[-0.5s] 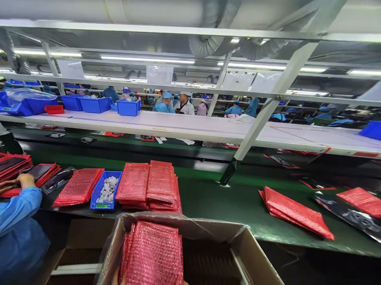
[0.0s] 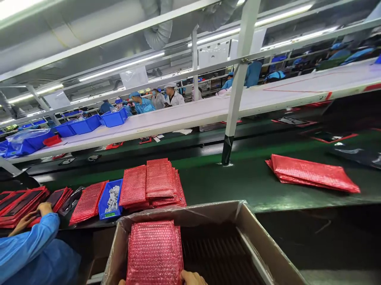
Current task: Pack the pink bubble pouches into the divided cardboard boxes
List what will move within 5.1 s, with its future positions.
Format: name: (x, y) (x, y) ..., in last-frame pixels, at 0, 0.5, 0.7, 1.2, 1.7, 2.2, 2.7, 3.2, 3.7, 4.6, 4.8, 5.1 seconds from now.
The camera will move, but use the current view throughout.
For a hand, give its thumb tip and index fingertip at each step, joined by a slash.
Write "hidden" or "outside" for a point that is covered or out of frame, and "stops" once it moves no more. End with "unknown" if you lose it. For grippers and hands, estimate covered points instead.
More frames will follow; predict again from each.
stack of pink bubble pouches: hidden (154, 283) outside outside stops
pink bubble pouch: hidden outside outside (269, 275) (251, 268) (250, 271) (229, 267) hidden hidden hidden hidden hidden
pink bubble pouch: hidden hidden outside outside outside outside outside (222, 282) (256, 264) (246, 273) (215, 247) (215, 247)
pink bubble pouch: hidden hidden hidden hidden hidden hidden hidden outside outside (148, 280) outside outside

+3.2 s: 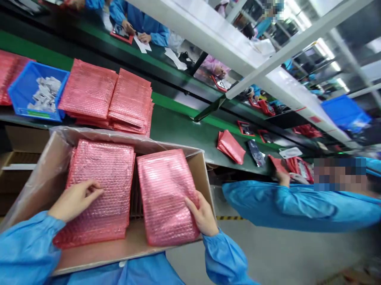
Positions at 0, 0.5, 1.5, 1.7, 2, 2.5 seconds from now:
pink bubble pouch: (168, 196) (187, 185) (178, 187) (173, 177) (173, 177) hidden
pink bubble pouch: (100, 190) (100, 190) (99, 189) (111, 199) (152, 204) (191, 190)
left hand: (105, 189)/(101, 192) (88, 178)/(71, 172) (87, 177)/(81, 176) (97, 185)/(97, 178) (110, 192)/(107, 191) (93, 183)/(87, 186)
right hand: (185, 199)/(185, 190) (195, 190)/(198, 180) (176, 195)/(174, 190) (156, 188)/(153, 188) (165, 201)/(163, 191) (198, 189)/(200, 178)

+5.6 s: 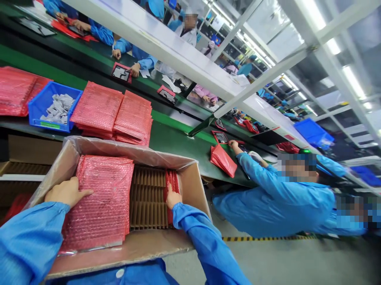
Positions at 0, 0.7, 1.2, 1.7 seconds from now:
pink bubble pouch: (100, 202) (106, 206) (120, 215) (184, 199)
left hand: (92, 187)/(77, 187) (92, 188)/(90, 183) (110, 194)/(109, 194) unknown
right hand: (170, 199)/(170, 185) (167, 199)/(163, 190) (142, 194)/(140, 193) (190, 194)/(191, 185)

